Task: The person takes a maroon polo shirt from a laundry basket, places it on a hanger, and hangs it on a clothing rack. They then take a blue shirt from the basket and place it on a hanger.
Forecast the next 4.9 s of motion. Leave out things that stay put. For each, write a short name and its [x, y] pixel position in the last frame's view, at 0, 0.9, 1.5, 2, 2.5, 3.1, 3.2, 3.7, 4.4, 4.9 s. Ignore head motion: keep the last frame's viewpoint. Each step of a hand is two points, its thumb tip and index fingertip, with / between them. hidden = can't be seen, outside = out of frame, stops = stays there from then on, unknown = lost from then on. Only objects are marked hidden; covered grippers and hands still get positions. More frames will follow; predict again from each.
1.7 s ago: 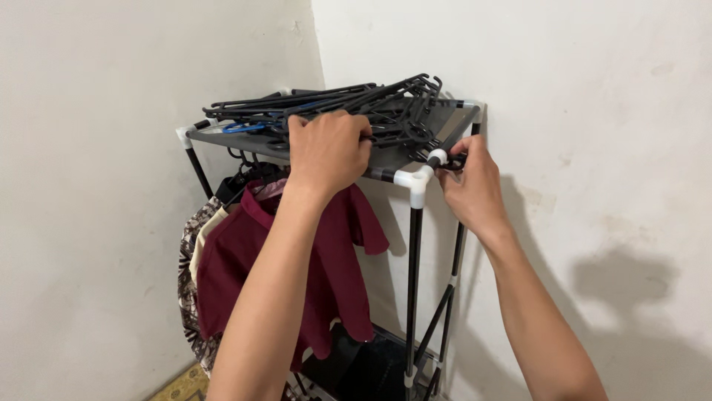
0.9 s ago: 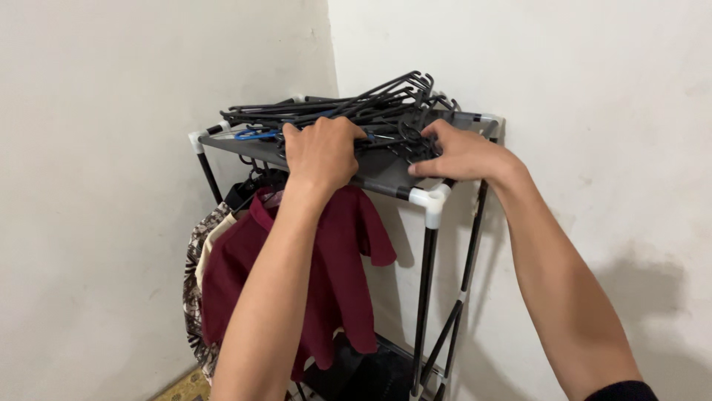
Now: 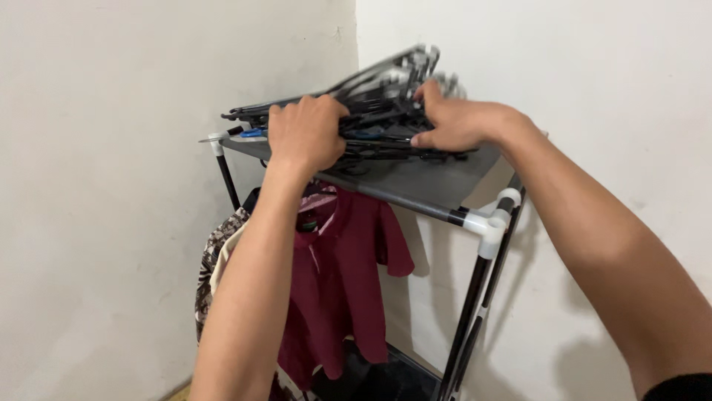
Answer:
black plastic hanger: [373, 89] [368, 85] [353, 85] [342, 112] [307, 140] [156, 218] [123, 243] outside outside outside
left hand: [326, 138]/[344, 118] [335, 127]/[335, 122] [330, 128]/[326, 117] [301, 149]/[303, 142] [264, 196]/[265, 187] [97, 291]/[97, 284] [48, 327]/[48, 321] outside outside outside
right hand: [415, 144]/[423, 94] [423, 148]/[421, 100] [443, 130]/[428, 120] [417, 156]/[408, 148] [379, 172]/[354, 121] [211, 212]/[181, 190] [172, 229]/[143, 216] [10, 398]/[18, 384] outside outside

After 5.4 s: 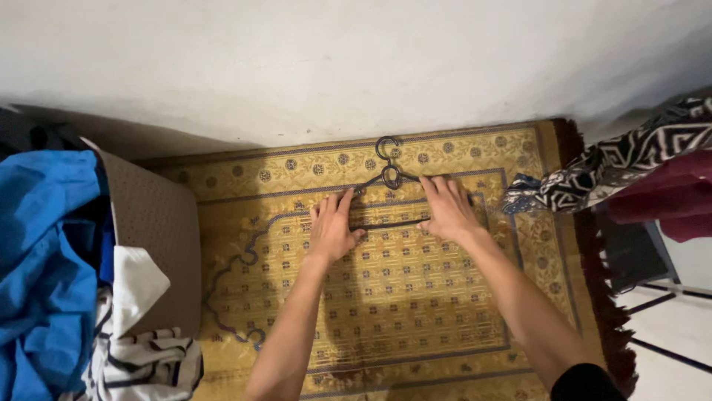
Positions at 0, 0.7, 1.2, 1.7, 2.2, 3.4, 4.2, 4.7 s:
black plastic hanger: [392, 198] [389, 197] [405, 181] stops
blue shirt: [47, 267] [47, 267] [47, 267] [47, 267] [47, 267] outside [105, 267] [358, 270]
left hand: [363, 234]/[348, 187] [364, 235]/[348, 188] [370, 288]/[361, 253] [301, 367]/[293, 341] outside outside outside [303, 297]/[296, 303]
right hand: [420, 229]/[425, 174] [419, 221]/[424, 176] [409, 271]/[407, 239] [344, 318]/[335, 296] [83, 393]/[52, 354] outside [190, 266]/[160, 244] [611, 271]/[609, 247]

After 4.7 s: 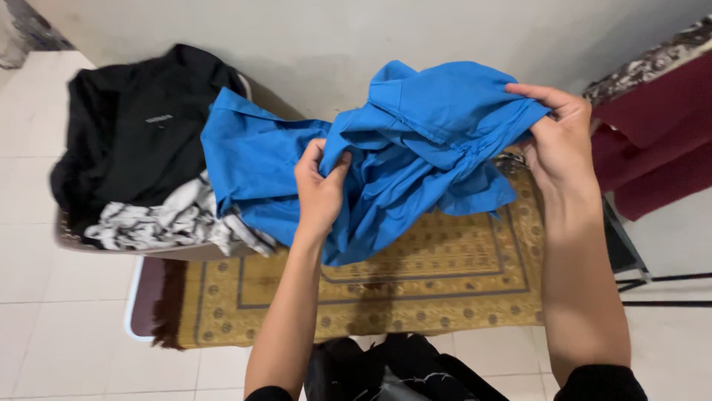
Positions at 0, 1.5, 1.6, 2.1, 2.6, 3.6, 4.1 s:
blue shirt: [378, 162] [387, 226] [386, 225] [387, 225] [403, 227] [420, 230] [425, 212]
left hand: [348, 153]/[345, 154] [353, 226]/[354, 205] [360, 227]/[356, 202] [455, 239]/[419, 190] [380, 205]/[380, 198] [410, 190]/[402, 189] [396, 221]/[373, 187]
right hand: [515, 103]/[511, 87] [424, 261]/[431, 231] [426, 247]/[427, 236] [421, 201]/[414, 195] [428, 233]/[415, 204] [437, 200]/[438, 189] [467, 160]/[480, 158]

